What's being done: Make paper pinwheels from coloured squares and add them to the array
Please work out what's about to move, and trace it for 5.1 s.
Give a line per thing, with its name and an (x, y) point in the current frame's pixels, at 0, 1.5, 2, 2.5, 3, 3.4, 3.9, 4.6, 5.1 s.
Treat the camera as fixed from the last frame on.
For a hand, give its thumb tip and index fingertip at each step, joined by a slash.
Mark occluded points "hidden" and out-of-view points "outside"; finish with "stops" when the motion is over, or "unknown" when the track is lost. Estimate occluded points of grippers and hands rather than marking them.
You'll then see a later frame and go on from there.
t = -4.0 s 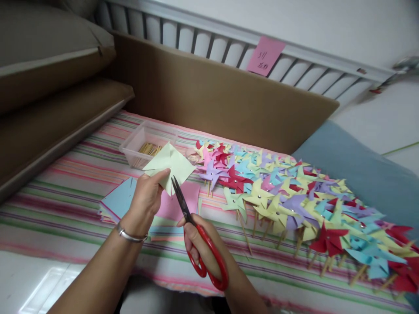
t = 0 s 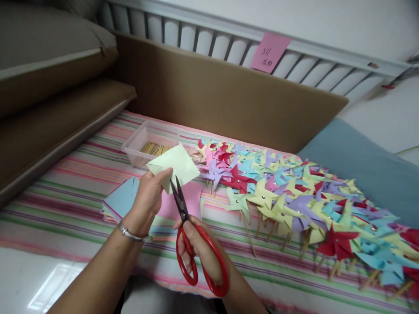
pale green paper square: (174, 167) (172, 167) (171, 167) (170, 166) (170, 168) (159, 170) (158, 159) (177, 162) (176, 165)
red-handled scissors: (190, 230) (192, 229) (192, 229) (192, 228) (195, 229) (193, 225) (199, 223) (190, 227) (192, 227)
left hand: (174, 167)/(172, 161) (174, 168)/(172, 163) (173, 168)/(170, 166) (172, 169)/(169, 163) (157, 161)/(159, 161) (160, 171)/(159, 169) (156, 161)/(154, 157) (174, 169)/(171, 170) (177, 172)/(172, 173)
right hand: (185, 220)/(176, 228) (180, 218)/(177, 224) (179, 217)/(176, 222) (179, 218)/(178, 224) (178, 224)/(181, 222) (185, 228)/(185, 226) (194, 213)/(185, 215) (186, 216)/(177, 225) (183, 216)/(178, 224)

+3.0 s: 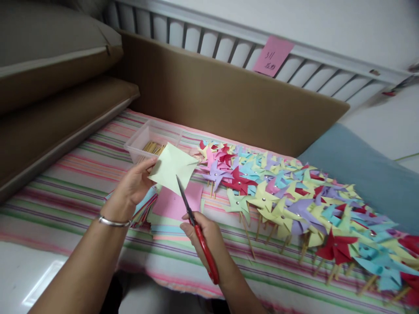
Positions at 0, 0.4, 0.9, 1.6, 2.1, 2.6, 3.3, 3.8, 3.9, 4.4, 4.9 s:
pale green paper square: (173, 167) (162, 169) (161, 159) (180, 162) (179, 165) (177, 165) (177, 164) (176, 165) (176, 166) (158, 159) (182, 171)
red-handled scissors: (196, 229) (194, 225) (201, 223) (192, 227) (194, 227) (194, 227) (194, 227) (193, 226) (193, 227) (192, 233) (185, 215)
left hand: (161, 160)/(162, 160) (163, 170)/(162, 168) (159, 160)/(157, 157) (177, 169)/(174, 169) (180, 171)/(174, 173) (180, 171)/(173, 174) (180, 171)/(175, 171) (180, 170)/(175, 170) (179, 171)/(175, 170) (162, 162)/(157, 164) (180, 177)/(178, 172)
right hand: (179, 224)/(182, 222) (186, 228)/(186, 226) (196, 213)/(187, 215) (188, 216)/(179, 224) (185, 216)/(179, 224) (183, 215)/(179, 217) (183, 215)/(178, 220) (181, 215)/(179, 222) (180, 215)/(179, 222) (188, 238)/(178, 225) (191, 217)/(186, 204)

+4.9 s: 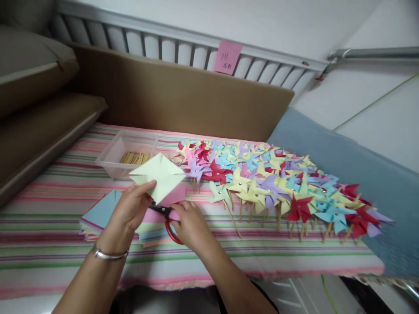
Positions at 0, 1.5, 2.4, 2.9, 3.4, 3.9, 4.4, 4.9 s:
pale green paper square: (158, 175) (178, 195) (198, 194) (172, 192) (173, 190) (174, 191) (175, 194) (178, 193)
red-handled scissors: (170, 216) (174, 227) stops
left hand: (156, 181)/(154, 177) (173, 191)/(174, 195) (178, 187)/(190, 202) (168, 189)/(172, 184) (176, 189)/(175, 186) (178, 189)/(174, 187) (178, 192)/(175, 189) (182, 194)/(179, 190)
right hand: (176, 217)/(170, 205) (191, 191)/(189, 190) (199, 193)/(193, 192) (181, 212)/(171, 209) (176, 207)/(170, 208) (180, 207)/(175, 208) (179, 201)/(180, 203) (182, 199)/(183, 201)

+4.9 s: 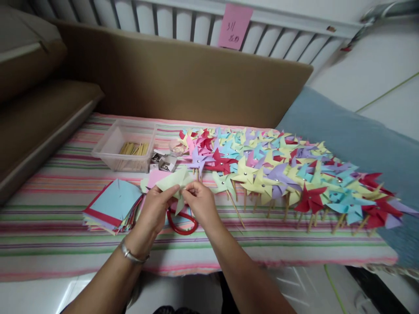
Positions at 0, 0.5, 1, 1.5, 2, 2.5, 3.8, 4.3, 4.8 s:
pale green paper square: (178, 185) (175, 187) (182, 194) (183, 191) (161, 183) (162, 183) (176, 189) (176, 193) (214, 265)
left hand: (181, 186)/(179, 181) (179, 188)/(174, 178) (183, 196)/(179, 185) (182, 190)/(177, 185) (160, 184)/(157, 175) (161, 183)/(157, 174) (180, 192)/(175, 182) (180, 200)/(175, 187) (206, 271)/(207, 238)
right hand: (183, 190)/(184, 193) (187, 185)/(189, 180) (185, 195)/(187, 175) (185, 188)/(189, 174) (182, 198)/(170, 191) (179, 200)/(172, 196) (180, 193)/(179, 195) (181, 200)/(182, 185) (209, 268)/(201, 250)

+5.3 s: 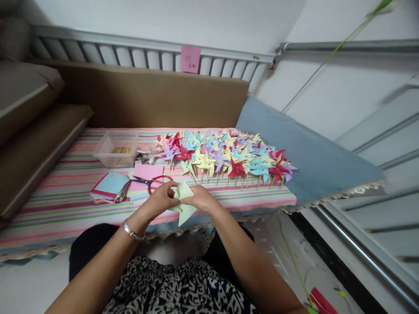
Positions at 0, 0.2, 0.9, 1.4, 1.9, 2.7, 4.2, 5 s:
pale green paper square: (183, 201) (190, 198) (152, 210) (120, 214) (130, 217) (145, 224) (150, 240) (158, 246)
left hand: (182, 202)/(183, 189) (184, 195)/(181, 179) (152, 210)/(150, 210) (119, 214)/(120, 209) (129, 215)/(131, 208) (147, 222)/(146, 218) (154, 244)/(155, 238) (160, 252)/(160, 236)
right hand: (182, 202)/(181, 198) (188, 197)/(187, 193) (151, 207)/(154, 202) (132, 199)/(136, 200) (145, 214)/(146, 199) (159, 241)/(152, 240) (159, 237)/(159, 240) (164, 244)/(153, 234)

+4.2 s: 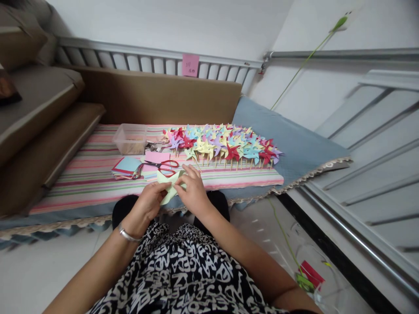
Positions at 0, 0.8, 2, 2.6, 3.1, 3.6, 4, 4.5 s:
pale green paper square: (170, 185) (176, 190) (172, 184) (166, 181) (165, 181) (168, 182) (167, 183) (163, 181)
left hand: (174, 183)/(173, 184) (179, 190)/(177, 185) (174, 183)/(171, 184) (168, 181)/(166, 180) (168, 181)/(166, 180) (172, 183)/(172, 181) (171, 184)/(170, 183) (169, 181)/(167, 181)
right hand: (176, 185)/(176, 186) (179, 190)/(171, 182) (175, 179)/(176, 180) (179, 187)/(175, 172) (174, 187)/(171, 187) (174, 185)/(173, 187) (172, 184)/(172, 186) (169, 181)/(169, 185)

